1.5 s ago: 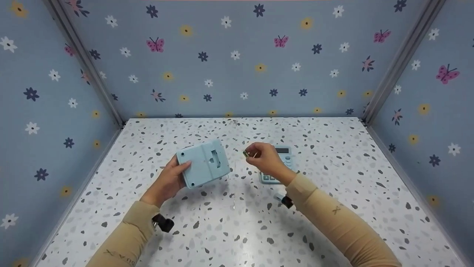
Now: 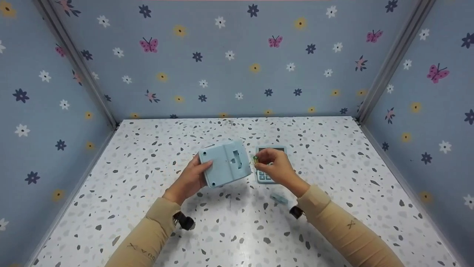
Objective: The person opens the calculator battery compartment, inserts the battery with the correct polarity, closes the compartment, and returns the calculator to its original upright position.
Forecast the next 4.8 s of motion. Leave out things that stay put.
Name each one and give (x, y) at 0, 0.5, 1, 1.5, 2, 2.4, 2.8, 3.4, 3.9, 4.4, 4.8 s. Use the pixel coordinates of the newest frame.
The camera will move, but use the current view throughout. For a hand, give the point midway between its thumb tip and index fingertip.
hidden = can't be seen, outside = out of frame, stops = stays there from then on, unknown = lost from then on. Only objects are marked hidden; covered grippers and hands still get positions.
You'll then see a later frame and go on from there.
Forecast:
light blue calculator: (225, 164) (229, 165) (232, 165) (237, 166) (240, 166) stops
left hand: (207, 151) (211, 152) (214, 152) (220, 152) (223, 152) stops
right hand: (249, 158) (249, 158) (246, 157) (246, 155) (248, 155) (248, 155) (247, 153) (251, 147) (250, 150) stops

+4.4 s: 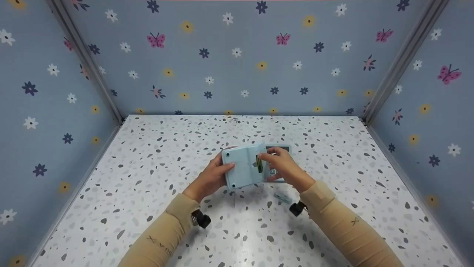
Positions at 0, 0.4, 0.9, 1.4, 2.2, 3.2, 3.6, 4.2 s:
right hand: (255, 150) (255, 150) (254, 151) (256, 152) (261, 155) (270, 166) (272, 172) (272, 183)

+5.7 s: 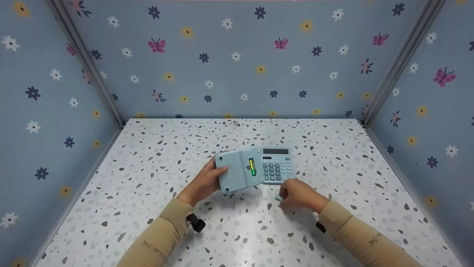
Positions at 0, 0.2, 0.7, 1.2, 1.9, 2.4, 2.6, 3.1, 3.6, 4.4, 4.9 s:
light blue calculator: (240, 170) (240, 170) (240, 171) (241, 171) (243, 172) (245, 172) (246, 172) (247, 172) stops
green and yellow battery: (252, 167) (252, 167) (253, 167) (254, 167) (256, 168) (258, 169) (258, 169) (261, 168) stops
light blue battery cover: (280, 200) (280, 199) (279, 195) (281, 183) (275, 171) (270, 168) (268, 168) stops
left hand: (223, 156) (223, 156) (224, 156) (226, 155) (228, 157) (230, 157) (231, 158) (233, 158) (234, 159) stops
right hand: (275, 200) (275, 201) (275, 196) (273, 184) (270, 169) (263, 166) (261, 167) stops

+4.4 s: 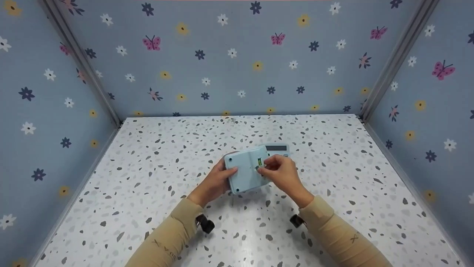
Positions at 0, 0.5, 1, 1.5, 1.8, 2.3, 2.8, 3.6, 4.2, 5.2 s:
left hand: (234, 156) (235, 156) (236, 157) (236, 157) (235, 157) (234, 157) (234, 158) (235, 157) (236, 159) (244, 168)
right hand: (256, 164) (256, 166) (257, 166) (258, 164) (259, 161) (259, 158) (259, 159) (259, 159) (259, 159) (261, 154)

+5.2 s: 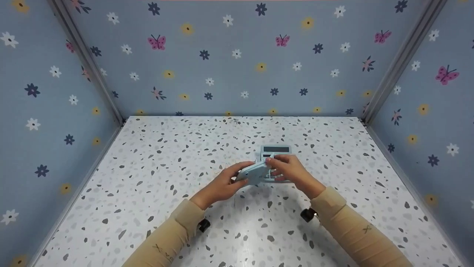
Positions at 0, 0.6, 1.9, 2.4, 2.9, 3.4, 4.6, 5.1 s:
light blue calculator: (254, 173) (261, 170) (254, 169) (251, 171) (246, 170) (242, 167) (235, 160) (234, 163)
left hand: (247, 168) (254, 175) (239, 172) (233, 172) (230, 173) (226, 171) (222, 162) (222, 167)
right hand: (264, 154) (266, 154) (265, 148) (260, 149) (257, 150) (254, 147) (248, 144) (245, 150)

